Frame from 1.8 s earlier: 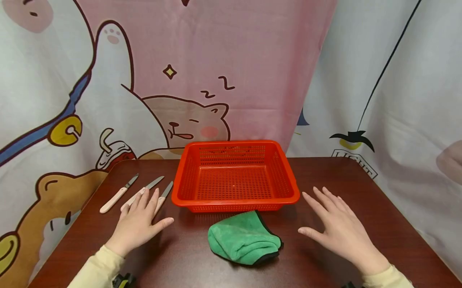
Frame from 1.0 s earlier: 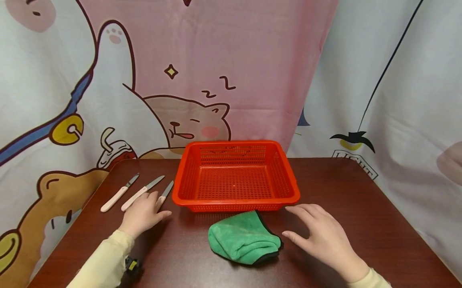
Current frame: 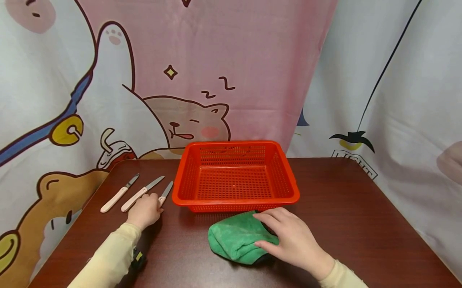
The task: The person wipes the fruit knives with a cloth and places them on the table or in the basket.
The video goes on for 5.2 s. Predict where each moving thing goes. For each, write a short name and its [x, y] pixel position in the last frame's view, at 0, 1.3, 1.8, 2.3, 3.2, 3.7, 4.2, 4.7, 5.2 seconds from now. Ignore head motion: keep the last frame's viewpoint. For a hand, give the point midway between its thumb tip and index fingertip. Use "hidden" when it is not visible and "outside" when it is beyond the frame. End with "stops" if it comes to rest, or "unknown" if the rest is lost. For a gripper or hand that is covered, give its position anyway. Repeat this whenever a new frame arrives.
fruit knife with pale handle: [162, 200] [158, 196] [149, 198] [143, 198] [143, 189] [152, 183] [171, 180] [194, 177] [211, 180]
green cloth: [243, 238] [235, 237] [233, 236] [233, 234] [232, 230] [229, 222] [236, 200] [242, 186] [239, 187]
left hand: [163, 210] [157, 207] [149, 208] [142, 210] [145, 199] [155, 194] [175, 192] [197, 189] [219, 188]
right hand: [259, 231] [238, 242] [232, 244] [236, 237] [239, 228] [236, 220] [245, 199] [253, 187] [250, 186]

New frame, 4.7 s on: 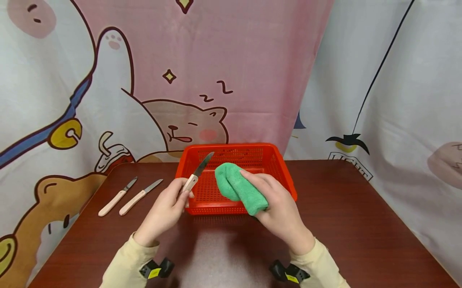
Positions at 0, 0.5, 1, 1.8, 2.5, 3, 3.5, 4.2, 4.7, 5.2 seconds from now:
fruit knife with pale handle: [193, 179] [210, 182] [220, 180] [225, 182] [229, 186] [223, 182] [217, 180] [219, 179] [218, 184] [225, 182]
green cloth: [240, 188] [237, 189] [237, 188] [239, 189] [258, 176] [273, 167] [278, 167] [253, 181] [242, 189] [241, 189]
left hand: [196, 191] [218, 190] [227, 192] [230, 196] [232, 197] [226, 193] [222, 189] [224, 189] [227, 190] [230, 192]
right hand: [252, 188] [248, 188] [249, 188] [250, 188] [271, 177] [285, 171] [289, 170] [265, 181] [253, 189] [252, 188]

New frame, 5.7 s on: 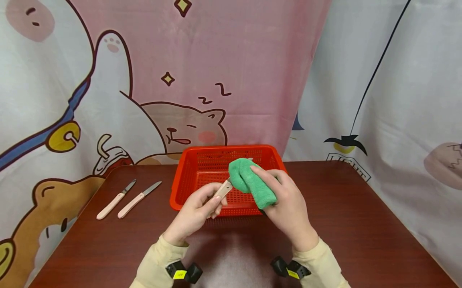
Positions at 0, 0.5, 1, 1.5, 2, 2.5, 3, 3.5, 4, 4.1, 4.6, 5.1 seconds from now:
fruit knife with pale handle: [227, 186] [225, 186] [222, 184] [219, 181] [221, 182] [221, 185] [224, 186] [226, 188] [229, 188] [229, 188] [225, 185] [222, 184]
green cloth: [252, 182] [268, 172] [277, 168] [269, 174] [252, 183] [245, 187] [243, 189] [249, 184] [261, 177] [263, 176] [281, 168] [284, 167]
right hand: [262, 182] [279, 174] [286, 171] [278, 176] [263, 184] [256, 188] [253, 189] [261, 184] [272, 179] [275, 177] [289, 170] [292, 169]

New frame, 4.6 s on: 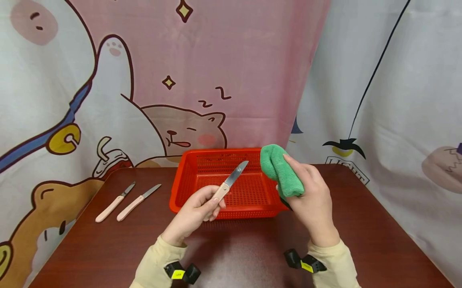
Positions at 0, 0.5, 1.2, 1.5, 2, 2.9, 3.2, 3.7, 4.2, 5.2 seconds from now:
fruit knife with pale handle: [224, 187] [222, 186] [218, 179] [219, 176] [224, 173] [229, 177] [231, 178] [232, 179] [231, 179] [228, 176]
green cloth: [281, 170] [283, 170] [283, 170] [283, 171] [281, 172] [247, 189] [254, 185] [270, 176] [272, 175] [283, 173]
left hand: [229, 198] [226, 196] [222, 187] [221, 183] [220, 176] [228, 179] [230, 178] [230, 180] [229, 180] [227, 178]
right hand: [289, 172] [292, 172] [291, 173] [292, 172] [289, 174] [257, 190] [264, 187] [278, 179] [281, 178] [291, 175]

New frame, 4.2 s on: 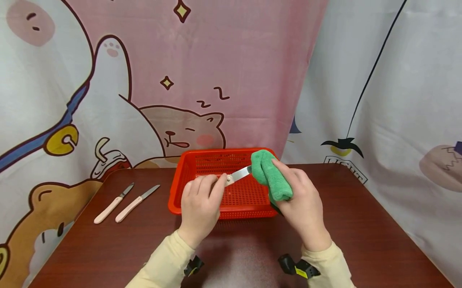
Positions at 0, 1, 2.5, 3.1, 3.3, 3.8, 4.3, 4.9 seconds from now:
green cloth: [271, 174] [282, 173] [252, 186] [267, 178] [270, 176] [282, 172] [291, 171] [255, 188]
right hand: [280, 178] [290, 175] [263, 188] [276, 180] [279, 178] [291, 174] [297, 172] [265, 189]

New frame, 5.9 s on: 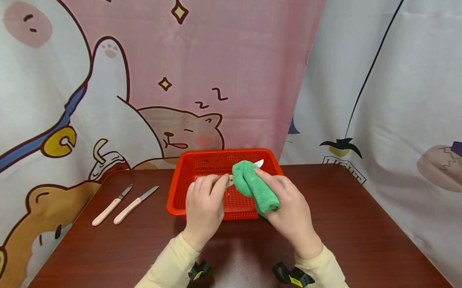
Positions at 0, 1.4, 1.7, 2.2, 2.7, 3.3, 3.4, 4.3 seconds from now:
fruit knife with pale handle: [231, 179] [231, 169] [231, 158] [231, 150] [225, 155] [227, 169] [226, 172] [222, 183]
green cloth: [255, 186] [289, 171] [291, 171] [289, 172] [285, 172] stops
left hand: [232, 181] [230, 171] [231, 160] [233, 152] [228, 157] [230, 171] [230, 173] [224, 185]
right hand: [265, 188] [296, 173] [298, 172] [296, 173] [293, 174] stops

